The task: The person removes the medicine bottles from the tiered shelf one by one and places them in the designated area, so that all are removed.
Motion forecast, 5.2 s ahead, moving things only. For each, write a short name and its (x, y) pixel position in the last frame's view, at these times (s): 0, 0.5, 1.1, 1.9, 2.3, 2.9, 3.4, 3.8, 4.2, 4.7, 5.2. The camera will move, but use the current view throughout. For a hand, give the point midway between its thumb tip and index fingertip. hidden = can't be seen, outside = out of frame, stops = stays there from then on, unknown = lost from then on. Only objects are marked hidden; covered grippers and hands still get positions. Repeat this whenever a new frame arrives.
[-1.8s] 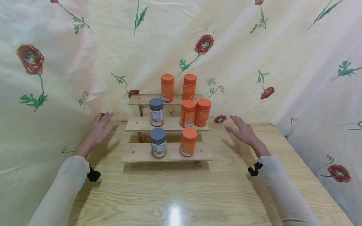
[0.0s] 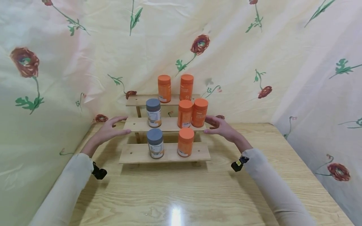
three-tier wooden shelf: (165, 128) (170, 129) (184, 130) (199, 130) (205, 130) stops
short orange medicine bottle: (165, 89) (170, 90) (184, 90) (199, 91) (205, 91) stops
tall orange medicine bottle: (186, 88) (192, 89) (205, 90) (221, 90) (227, 91) stops
grey-capped medicine bottle: (154, 113) (159, 114) (173, 115) (190, 115) (197, 114) stops
left hand: (134, 123) (140, 125) (153, 125) (169, 125) (175, 125) (177, 125) (177, 125) (177, 125) (178, 122) (183, 101) (192, 85)
right hand: (209, 123) (214, 125) (228, 126) (244, 126) (251, 126) (253, 126) (253, 127) (254, 131) (255, 141) (251, 151) (251, 152)

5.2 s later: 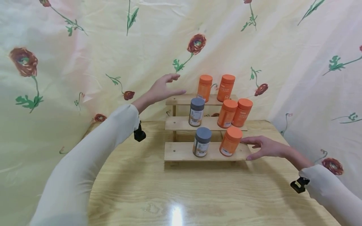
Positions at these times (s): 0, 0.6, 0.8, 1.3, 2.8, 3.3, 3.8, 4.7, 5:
short orange medicine bottle: (204, 89) (204, 89) (204, 89) (205, 89) (201, 89) (198, 89) (189, 87) (162, 97) (149, 100)
left hand: (189, 83) (201, 78) (203, 78) (209, 80) (208, 81) (205, 82) (196, 78) (168, 88) (154, 92)

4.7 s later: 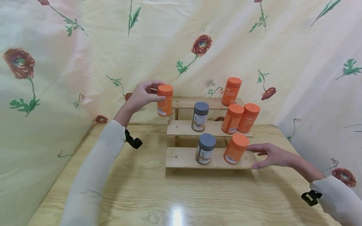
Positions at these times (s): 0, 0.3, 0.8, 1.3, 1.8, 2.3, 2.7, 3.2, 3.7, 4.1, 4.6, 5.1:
short orange medicine bottle: (165, 100) (151, 104) (132, 111) (120, 117) (116, 120) (116, 124) stops
left hand: (171, 91) (156, 95) (136, 103) (124, 109) (120, 113) (119, 116) (121, 117) (120, 118) (120, 118) (118, 112) (124, 96) (163, 80)

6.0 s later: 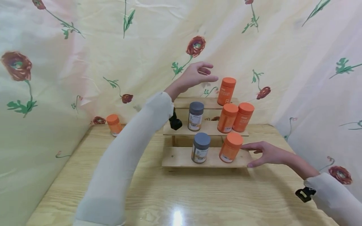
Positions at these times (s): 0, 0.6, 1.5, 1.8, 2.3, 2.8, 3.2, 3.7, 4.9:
tall orange medicine bottle: (226, 92) (226, 92) (226, 92) (226, 92) (225, 92) (219, 87) (203, 82) (178, 80) (141, 103)
left hand: (221, 72) (234, 78) (234, 82) (234, 83) (233, 82) (228, 77) (211, 71) (185, 70) (145, 93)

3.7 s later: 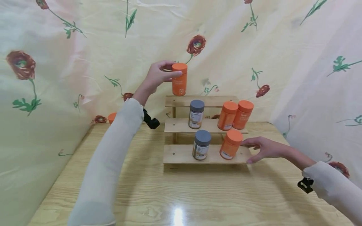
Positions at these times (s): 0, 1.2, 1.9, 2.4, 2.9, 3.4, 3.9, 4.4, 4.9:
tall orange medicine bottle: (179, 79) (142, 101) (131, 115) (130, 120) (130, 123) stops
left hand: (186, 68) (147, 92) (136, 107) (135, 112) (135, 116) (135, 117) (134, 117) (133, 116) (133, 110)

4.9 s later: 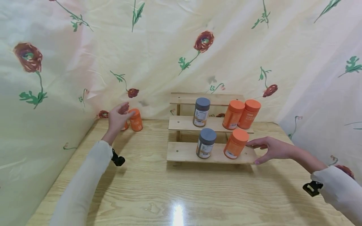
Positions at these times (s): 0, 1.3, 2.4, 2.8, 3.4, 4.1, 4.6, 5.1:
grey-capped medicine bottle: (201, 112) (201, 112) (201, 112) (201, 112) (201, 113) (199, 114) (192, 113) (180, 109)
left hand: (138, 106) (193, 106) (205, 107) (206, 107) (206, 107) (205, 108) (197, 106) (185, 103)

